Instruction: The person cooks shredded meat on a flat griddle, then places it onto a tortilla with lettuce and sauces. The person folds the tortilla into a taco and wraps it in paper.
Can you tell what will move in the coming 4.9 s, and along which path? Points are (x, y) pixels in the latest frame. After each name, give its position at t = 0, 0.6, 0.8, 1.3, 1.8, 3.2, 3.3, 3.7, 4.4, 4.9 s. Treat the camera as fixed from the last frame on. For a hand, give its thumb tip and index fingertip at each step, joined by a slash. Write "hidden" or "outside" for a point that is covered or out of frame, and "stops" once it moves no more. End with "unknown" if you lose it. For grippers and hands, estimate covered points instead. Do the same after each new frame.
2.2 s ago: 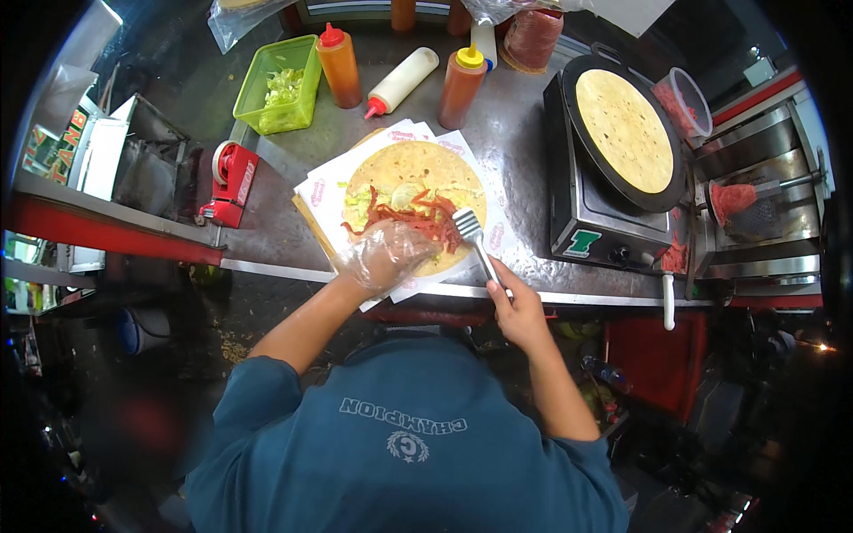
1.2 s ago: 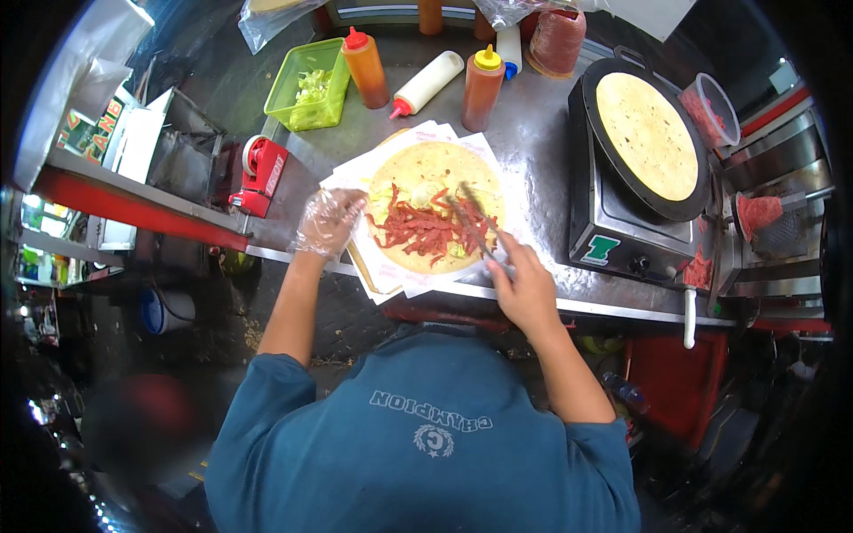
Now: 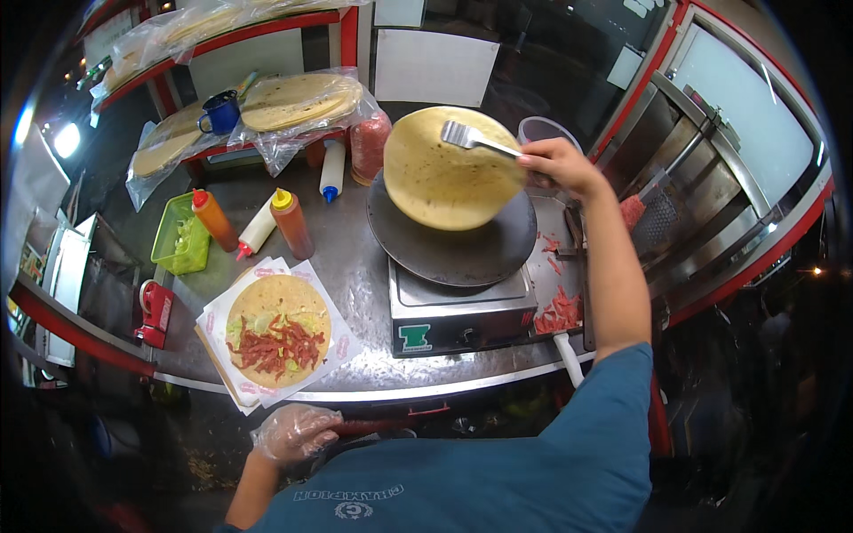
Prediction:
metal tongs: (485, 141) (558, 252) (570, 244) hidden hidden hidden hidden hidden hidden hidden
plain round tortilla: (450, 168) (441, 218) stops
dark red sauce bottle with yellow cap: (292, 225) (292, 225) (292, 225) (387, 325) (338, 294) (190, 251) stops
white mayonnaise bottle with red cap: (259, 228) (259, 228) (259, 228) (259, 228) (259, 228) (313, 321) (318, 324) (331, 290) (280, 288) (252, 293)
left hand: (336, 436)/(336, 421) (262, 354)/(262, 325) (310, 225)/(254, 203) (237, 303)/(238, 280) (200, 339)/(217, 328) (233, 367)/(235, 362) (231, 379)/(234, 373) (250, 442)/(250, 432) (225, 435)/(232, 429) (237, 408)/(253, 406)
right hand: (519, 159)/(512, 161) (556, 258)/(562, 250) (568, 254)/(585, 243) (390, 332)/(395, 293) (292, 295)/(310, 278) (324, 296)/(343, 272) (322, 304)/(341, 283) (328, 275)/(342, 266) (276, 267)/(290, 255) (245, 282)/(259, 270)

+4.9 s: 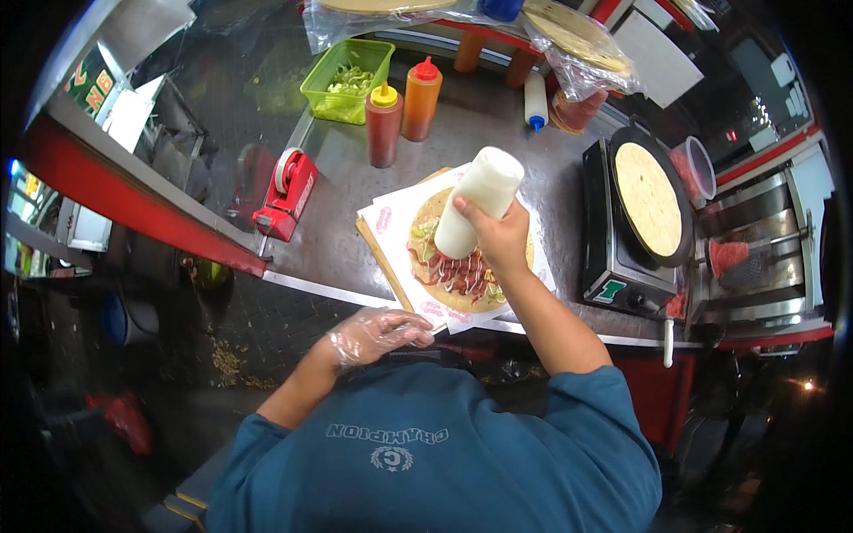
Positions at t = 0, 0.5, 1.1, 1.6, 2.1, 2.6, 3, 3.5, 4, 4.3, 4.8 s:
white mayonnaise bottle with red cap: (477, 203) (508, 250) (352, 134) stops
orange sauce bottle with red cap: (421, 101) (421, 101) (433, 98) (600, 224) (621, 239) (578, 222) (513, 230) (550, 240) (581, 256) (542, 206) (588, 239)
left hand: (415, 333)/(427, 330) (445, 262)/(479, 277) (388, 137)/(335, 96) (465, 375)/(503, 350) (426, 379)/(436, 366) (412, 374)/(420, 361) (394, 375)/(401, 362) (415, 373)/(425, 360) (440, 377)/(450, 364) (464, 377)/(474, 363) (494, 333)/(506, 341)
right hand: (478, 189)/(488, 179) (487, 255)/(504, 228) (407, 125)/(428, 98) (579, 238)/(595, 212) (601, 230)/(618, 216) (550, 214)/(576, 198) (501, 208)/(529, 185) (538, 224)/(566, 208) (574, 237)/(595, 224) (517, 195)/(545, 173) (572, 220)/(593, 212)

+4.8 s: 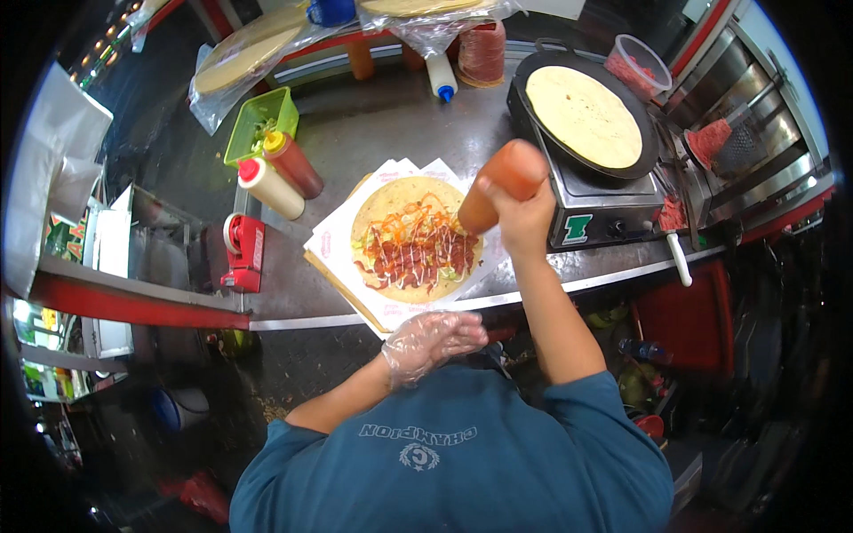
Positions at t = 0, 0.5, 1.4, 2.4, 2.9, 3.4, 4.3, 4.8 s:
metal tongs: hidden (668, 171) (669, 132) (672, 132) hidden hidden hidden hidden
tortilla with lettuce and meat filling: (416, 240) (416, 240) (416, 240) (416, 240) (420, 239) (415, 212) (423, 240) (423, 273)
orange sauce bottle with red cap: (503, 187) (416, 139) (350, 120) (360, 116) stops
left hand: (453, 315)/(476, 319) (417, 137)/(382, 101) (360, 111)/(321, 95) (336, 254)/(330, 257) (367, 264)/(370, 252) (381, 234)/(375, 223) (413, 267)/(408, 237) (399, 295)/(415, 272)
right hand: (488, 174)/(513, 157) (643, 202)/(643, 183) (690, 138)/(694, 160) (680, 150)/(679, 156) (585, 220)/(581, 209) (395, 166)/(402, 161) (407, 193)/(411, 181) (404, 321)/(401, 317)

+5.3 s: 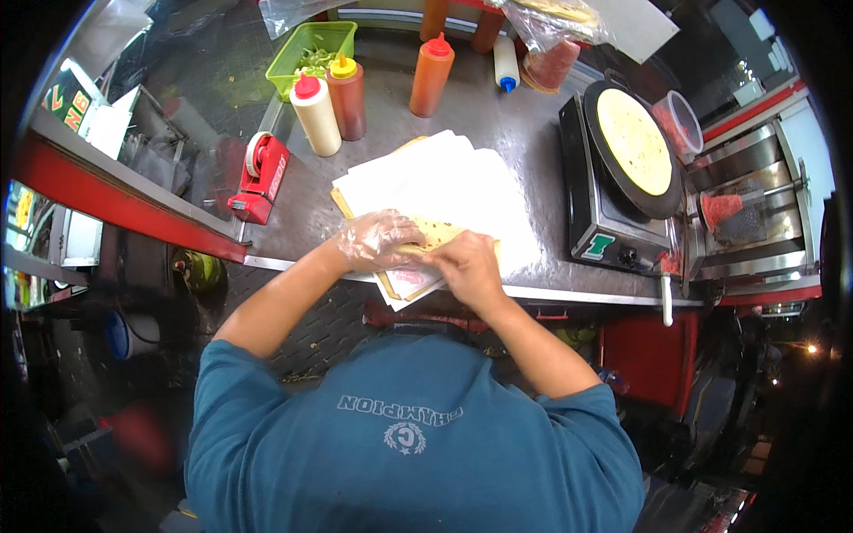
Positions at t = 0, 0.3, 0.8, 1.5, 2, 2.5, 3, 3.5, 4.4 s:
white wrapping paper with red print: (445, 227) (438, 201) (435, 209) (421, 210) (419, 211) (425, 213) (424, 243) (431, 233) (440, 201)
left hand: (416, 257)/(419, 236) (437, 200)/(419, 203) (422, 220)/(418, 199) (349, 214)/(340, 202) (359, 194)/(349, 192) (359, 205)/(362, 228) (371, 249)/(352, 233) (385, 260)/(386, 230) (395, 200)/(383, 190)
right hand: (431, 257)/(435, 253) (446, 222)/(455, 215) (447, 229)/(449, 204) (449, 223)/(446, 214) (449, 225)/(451, 211) (450, 226)/(449, 210) (447, 249)/(442, 231) (453, 244)/(450, 221) (416, 181)/(420, 163)

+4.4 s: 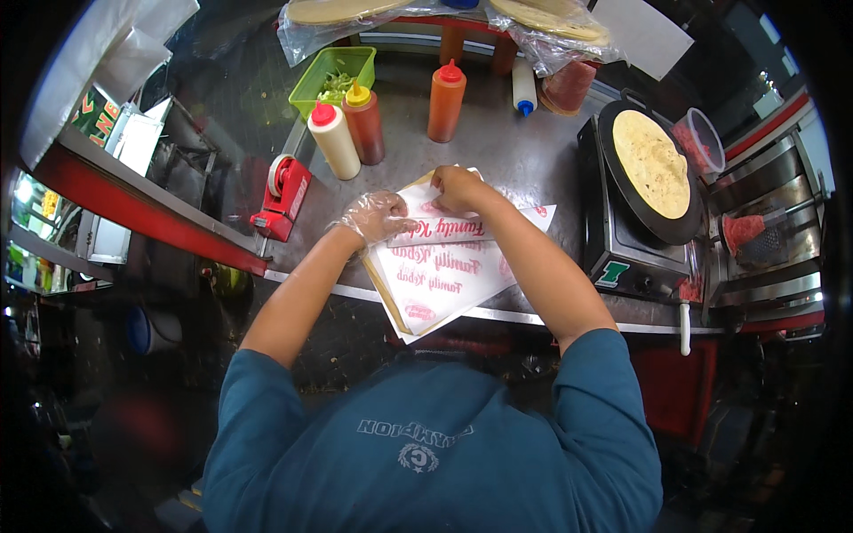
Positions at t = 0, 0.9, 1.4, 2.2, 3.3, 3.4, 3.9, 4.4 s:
white wrapping paper with red print: (456, 227) (462, 222) (467, 219) (463, 222) (494, 213) (505, 204) (478, 179) (461, 219)
left hand: (412, 224)/(401, 214) (432, 259)/(434, 240) (431, 259)/(433, 237) (428, 258)/(430, 232) (474, 254)/(466, 213) (479, 253)/(471, 205) (492, 203)/(485, 157) (440, 265)/(438, 261)
right hand: (433, 206)/(438, 188) (312, 227)/(310, 215) (280, 250)/(286, 247) (272, 214)/(276, 215) (498, 227)/(494, 229) (490, 215)/(489, 204) (485, 186)/(498, 161) (479, 262)/(490, 255)

